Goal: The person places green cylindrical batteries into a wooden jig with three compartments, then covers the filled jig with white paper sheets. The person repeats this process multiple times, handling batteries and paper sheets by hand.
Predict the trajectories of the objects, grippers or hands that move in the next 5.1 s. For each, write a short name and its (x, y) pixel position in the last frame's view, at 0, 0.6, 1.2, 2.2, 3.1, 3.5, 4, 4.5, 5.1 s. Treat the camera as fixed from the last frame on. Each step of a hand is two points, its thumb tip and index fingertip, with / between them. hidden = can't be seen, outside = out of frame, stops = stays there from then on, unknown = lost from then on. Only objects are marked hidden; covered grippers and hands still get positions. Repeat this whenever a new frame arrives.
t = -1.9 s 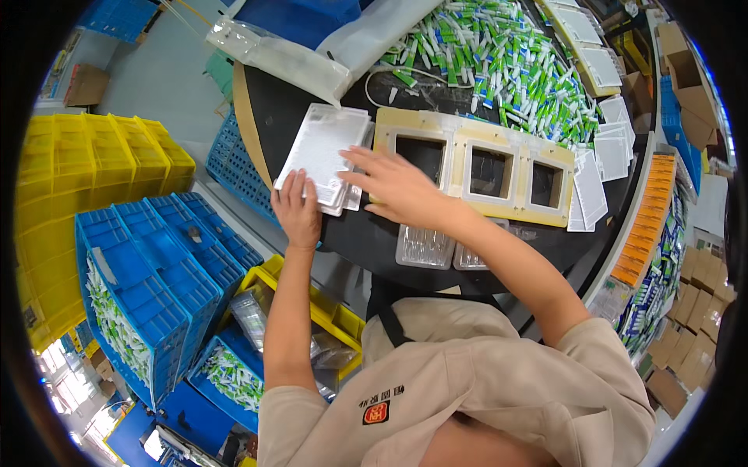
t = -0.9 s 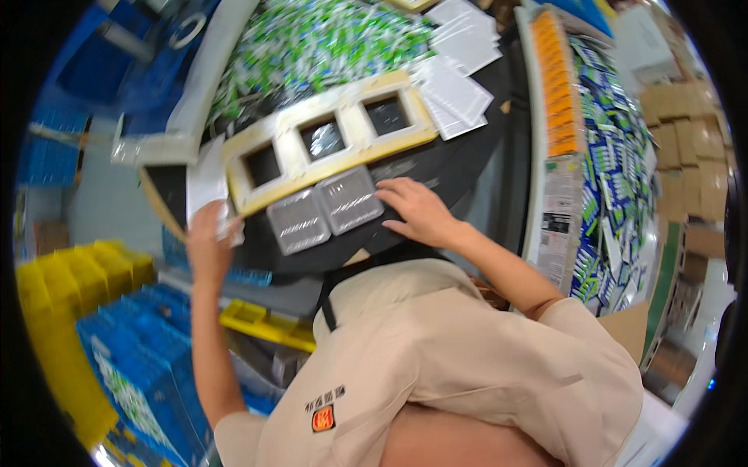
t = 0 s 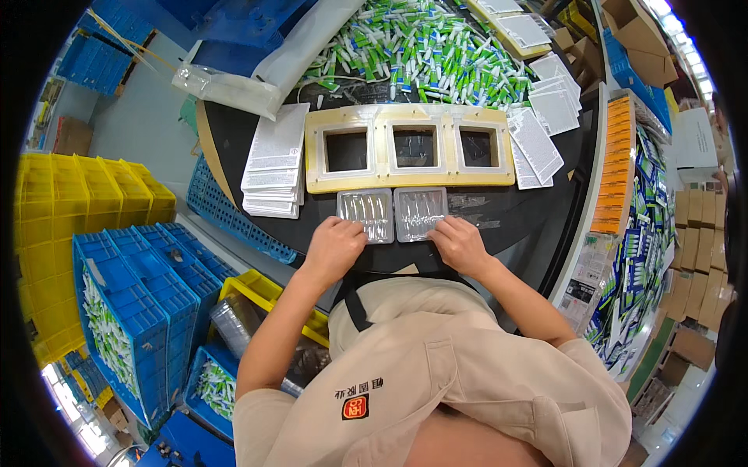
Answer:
clear plastic blister tray: (365, 215) (347, 151) stops
clear plastic blister tray: (421, 214) (414, 147) stops
clear plastic blister tray: hidden (427, 144) (478, 145) stops
green and white tube: hidden hidden hidden hidden hidden (357, 69) (330, 129) (320, 127) (322, 132)
green and white tube: hidden hidden hidden hidden hidden (320, 63) (304, 87) (327, 132) (331, 131)
green and white tube: hidden hidden hidden hidden hidden hidden hidden (350, 61) (345, 138)
left hand: (362, 243)/(359, 244) (334, 175)/(333, 178) (338, 180)/(338, 168) (336, 171)/(331, 165) (373, 262)/(369, 239) (325, 93)/(330, 89) (305, 120)/(306, 111) (334, 167)/(327, 153) (343, 186)/(341, 159)
right hand: (436, 241)/(433, 236) (434, 169)/(433, 168) (483, 154)/(488, 152) (459, 191)/(457, 184) (412, 131)/(412, 126) (363, 77)/(375, 75) (350, 173)/(337, 158) (351, 71)/(364, 69) (353, 162)/(353, 149)

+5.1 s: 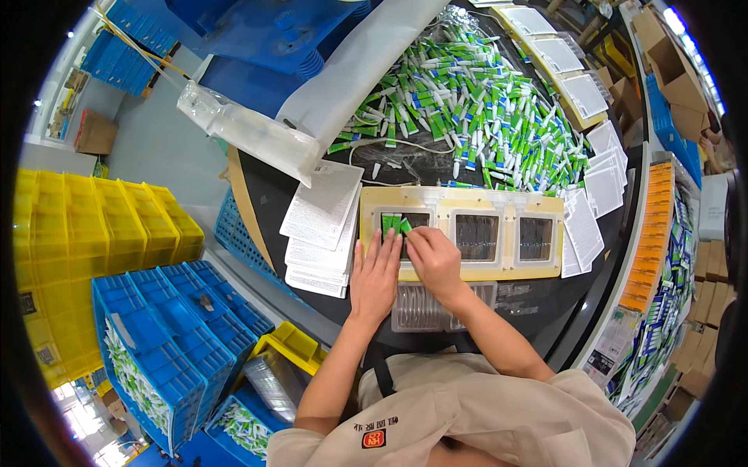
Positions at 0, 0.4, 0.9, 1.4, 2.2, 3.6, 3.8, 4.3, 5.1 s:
green and white tube: hidden hidden (410, 105) (429, 224) (423, 234) stops
green and white tube: hidden hidden (373, 119) (407, 163) (414, 230) hidden hidden (412, 235) (412, 235)
green and white tube: hidden hidden hidden hidden (461, 135) (472, 231) stops
green and white tube: hidden hidden hidden hidden hidden hidden (443, 138) (479, 241) (482, 231)
green and white tube: hidden hidden hidden hidden hidden hidden (485, 162) (494, 237) (490, 233)
left hand: (395, 266)/(395, 238) (394, 264)/(397, 236) (385, 133)/(382, 131) (400, 171)/(404, 159) (422, 264)/(431, 248) (451, 168)/(433, 164) (447, 155)/(437, 149) (457, 252)/(471, 239) (469, 269)/(473, 239)
right hand: (408, 243)/(410, 231) (403, 247)/(404, 228) (395, 124)/(409, 121) (433, 247)/(427, 230) (452, 136)/(465, 138) (476, 171)/(489, 176) (475, 162)/(486, 163) (480, 256)/(479, 242) (490, 175)/(491, 169)

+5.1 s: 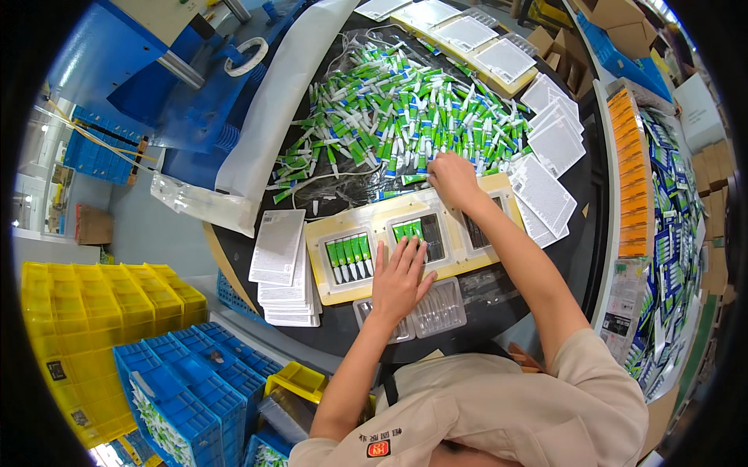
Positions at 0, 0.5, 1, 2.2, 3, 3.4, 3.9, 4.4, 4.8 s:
green and white tube: (418, 177) (437, 234) (428, 229) stops
green and white tube: hidden hidden (415, 162) (433, 230) hidden hidden (438, 228) stops
green and white tube: hidden hidden hidden hidden hidden hidden (452, 125) (490, 214) (497, 211)
green and white tube: hidden hidden hidden hidden hidden hidden (377, 145) (435, 200) (499, 230)
left hand: (430, 272)/(423, 243) (429, 273)/(424, 244) (437, 270)/(430, 241) (422, 271)/(409, 239) (420, 271)/(411, 239) (421, 280)/(416, 243) (398, 171)/(384, 169) (408, 205)/(410, 198) (467, 245)/(466, 234)
right hand: (432, 176)/(431, 169) (449, 246)/(448, 239) (414, 160)/(427, 161) (430, 245)/(424, 230) (425, 251)/(419, 228) (431, 250)/(429, 230) (446, 136)/(447, 145) (469, 234)/(473, 222) (484, 169)/(479, 164)

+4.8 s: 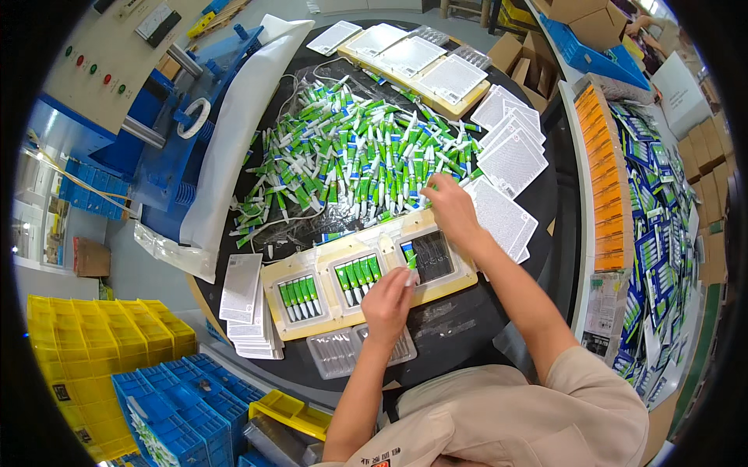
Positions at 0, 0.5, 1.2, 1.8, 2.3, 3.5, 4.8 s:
green and white tube: (411, 277) (409, 256) (407, 248) (409, 256) stops
green and white tube: (430, 187) (462, 241) (434, 244) (430, 245) (421, 248) stops
left hand: (412, 280)/(407, 271) (424, 274)/(407, 257) (424, 274)/(418, 252) (417, 288)/(409, 262) (423, 293)/(412, 261) (398, 200)/(388, 204) (438, 289)/(432, 260)
right hand: (431, 199)/(425, 195) (453, 240)/(449, 227) (447, 260)/(446, 250) (432, 262)/(432, 252) (429, 265)/(426, 252) (460, 209)/(454, 189) (448, 257)/(450, 248)

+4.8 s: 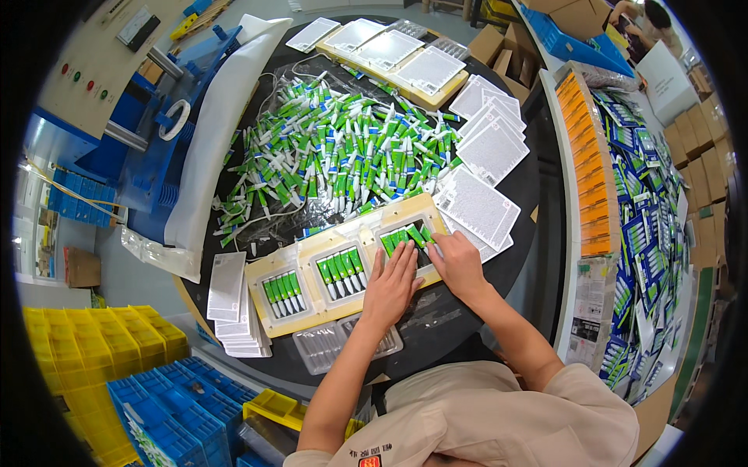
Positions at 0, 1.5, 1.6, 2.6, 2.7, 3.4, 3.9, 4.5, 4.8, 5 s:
white printed backing card: (479, 205) (479, 205) (479, 205) (444, 240) (412, 260) (414, 254) stops
white printed backing card: hidden (226, 286) (226, 286) (226, 286) (230, 285) (224, 307) (292, 323) (263, 317) (258, 326) (253, 330)
white printed backing card: hidden hidden hidden hidden (475, 223) (471, 214) (459, 226) (351, 274) stops
left hand: (422, 280)/(414, 250) (415, 283)/(401, 248) (415, 283)/(402, 249) (229, 300)/(209, 280) (244, 310)/(225, 284) (225, 304)/(217, 294) (341, 327)/(331, 314) (328, 327)/(317, 301) stops
right hand: (430, 247)/(432, 237) (423, 257)/(418, 237) (423, 258)/(418, 238) (471, 267)/(460, 248) (434, 289)/(424, 271) (494, 245)/(482, 219) (473, 263)/(461, 240) (373, 303)/(362, 280) (371, 307)/(362, 282) (368, 312)/(359, 281)

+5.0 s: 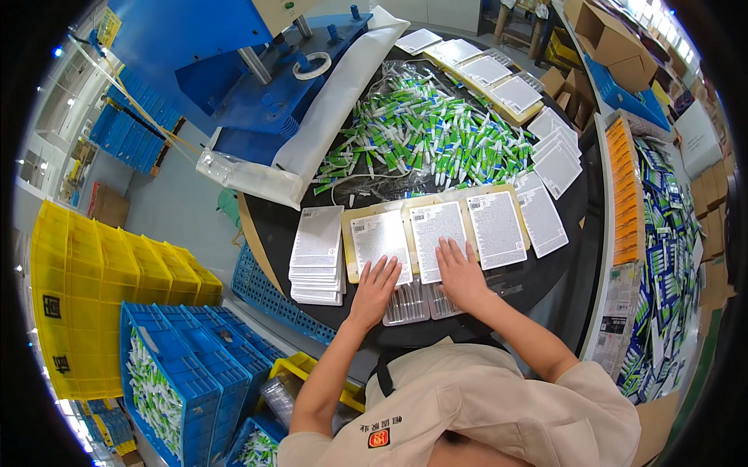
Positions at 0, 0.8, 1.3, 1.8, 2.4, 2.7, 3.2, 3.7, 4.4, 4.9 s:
white printed backing card: (380, 245) (399, 246) (399, 246) (399, 246) (399, 246) hidden hidden hidden hidden hidden
round black turntable: (401, 152) (401, 152) (401, 152) (401, 152) (403, 143) (409, 148) (395, 152) (395, 143) (419, 144) (419, 144)
blister pack with white card back: (517, 95) (517, 95) (517, 95) (517, 95) (517, 95) (517, 95) (442, 245) (432, 231) (485, 224) (670, 235)
blister pack with white card back: (486, 70) (486, 70) (486, 70) (486, 70) (486, 70) (486, 70) (486, 70) (486, 70) (493, 216) (667, 226)
blister pack with white card back: (457, 51) (457, 51) (457, 51) (457, 51) (457, 51) (457, 51) (457, 51) (457, 51) (503, 220) (670, 220)
clear plastic blister tray: hidden hidden hidden hidden hidden hidden hidden (413, 303) (400, 299) (395, 300)
left hand: (394, 289)/(399, 264) (392, 268)/(382, 238) (443, 280)/(444, 247) (404, 270)/(394, 245) (328, 350)/(338, 345) (345, 343)/(365, 338) (309, 312)/(323, 299) (281, 290)/(294, 282) (394, 330)/(390, 325) (385, 324)/(381, 324)
right hand: (441, 279)/(440, 248) (424, 263)/(426, 230) (471, 239)/(472, 210) (554, 191)/(564, 180) (546, 267)/(543, 263) (544, 282)/(542, 269) (459, 278)/(448, 259) (448, 275)/(441, 252) (506, 265)/(500, 245) (660, 255)/(655, 247)

